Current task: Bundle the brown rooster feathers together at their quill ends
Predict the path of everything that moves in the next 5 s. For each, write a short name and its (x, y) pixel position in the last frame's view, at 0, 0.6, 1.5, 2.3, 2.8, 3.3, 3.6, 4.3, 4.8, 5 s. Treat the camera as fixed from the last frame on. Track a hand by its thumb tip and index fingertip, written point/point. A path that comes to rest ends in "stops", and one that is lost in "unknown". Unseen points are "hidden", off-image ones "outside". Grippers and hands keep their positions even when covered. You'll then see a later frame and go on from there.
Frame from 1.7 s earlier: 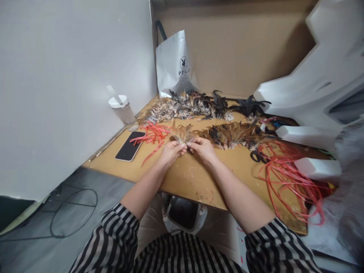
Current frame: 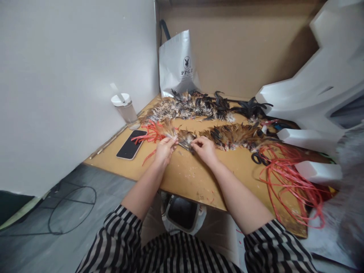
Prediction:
bunch of brown rooster feathers: (169, 131) (168, 130) (183, 137) (183, 136) (166, 130) (171, 133) (174, 134) (180, 136) (175, 134) (178, 134)
left hand: (177, 138)/(176, 139) (176, 137)/(175, 139) (189, 148)/(191, 146) (186, 147)/(188, 147) (173, 136)/(173, 135) (179, 141)/(180, 140) (181, 142)/(182, 141) (186, 145)/(186, 145) stops

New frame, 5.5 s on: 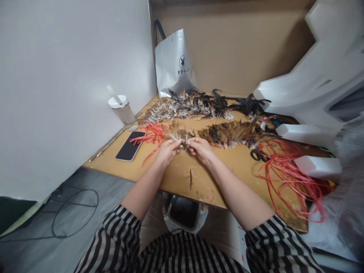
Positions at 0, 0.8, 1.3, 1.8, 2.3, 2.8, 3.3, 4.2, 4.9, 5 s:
right hand: (187, 143)/(187, 143) (186, 141)/(187, 141) (188, 140)/(189, 142) (186, 140)/(188, 142) (193, 142)/(192, 141) (196, 138)/(192, 137) (197, 137)/(193, 136) (192, 136)/(194, 141) (188, 140)/(188, 141) (187, 141)/(187, 142)

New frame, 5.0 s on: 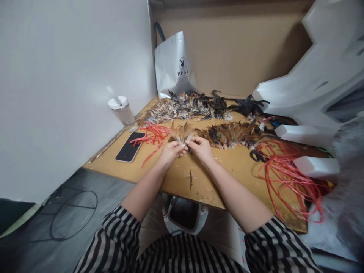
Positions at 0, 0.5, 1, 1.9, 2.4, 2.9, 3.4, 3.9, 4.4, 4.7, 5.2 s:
bunch of brown rooster feathers: (181, 135) (183, 135) (175, 133) (174, 134) (172, 136) (174, 135) (174, 135) (170, 136) (168, 135) (169, 135) (174, 136)
left hand: (186, 145)/(186, 147) (186, 146)/(187, 148) (179, 141)/(179, 143) (177, 144)/(179, 145) (176, 144)/(178, 144) (177, 145)/(178, 147) (177, 145)/(179, 147) (175, 144)/(177, 146) (174, 143)/(175, 145) (174, 144)/(175, 145) (177, 145)/(179, 145)
right hand: (187, 141)/(187, 142) (186, 142)/(188, 146) (198, 141)/(196, 141) (185, 138)/(185, 140) (177, 140)/(178, 140) (178, 140)/(178, 141) (180, 140)/(180, 141) (194, 142)/(193, 141) (191, 141)/(190, 143) (188, 145)/(188, 147) (185, 139)/(190, 142)

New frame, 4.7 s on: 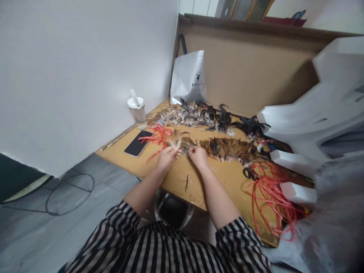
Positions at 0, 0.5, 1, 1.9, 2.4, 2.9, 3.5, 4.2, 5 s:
left hand: (179, 148)/(179, 150) (181, 150)/(182, 150) (181, 152)/(183, 151) (184, 153)/(185, 154) (183, 153)/(185, 155) (178, 148)/(180, 150) (178, 148)/(179, 149) (180, 149)/(181, 151) (181, 150)/(182, 151)

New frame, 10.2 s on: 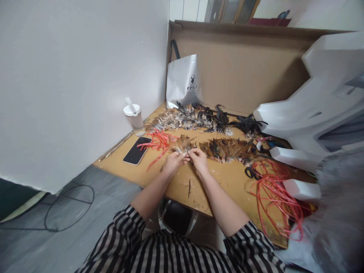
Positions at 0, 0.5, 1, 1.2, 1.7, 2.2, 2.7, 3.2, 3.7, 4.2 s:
bunch of brown rooster feathers: (183, 145) (184, 145) (184, 145) (185, 145) (185, 146) (175, 137) (174, 138) (178, 141) (182, 143) (181, 143)
left hand: (187, 154)/(187, 154) (187, 154)/(186, 154) (187, 155)/(187, 156) (187, 155)/(187, 157) (188, 157)/(188, 160) (181, 146)/(182, 147) (179, 147)/(181, 147) (183, 149)/(183, 150) (186, 153)/(187, 153) (184, 152)/(185, 152)

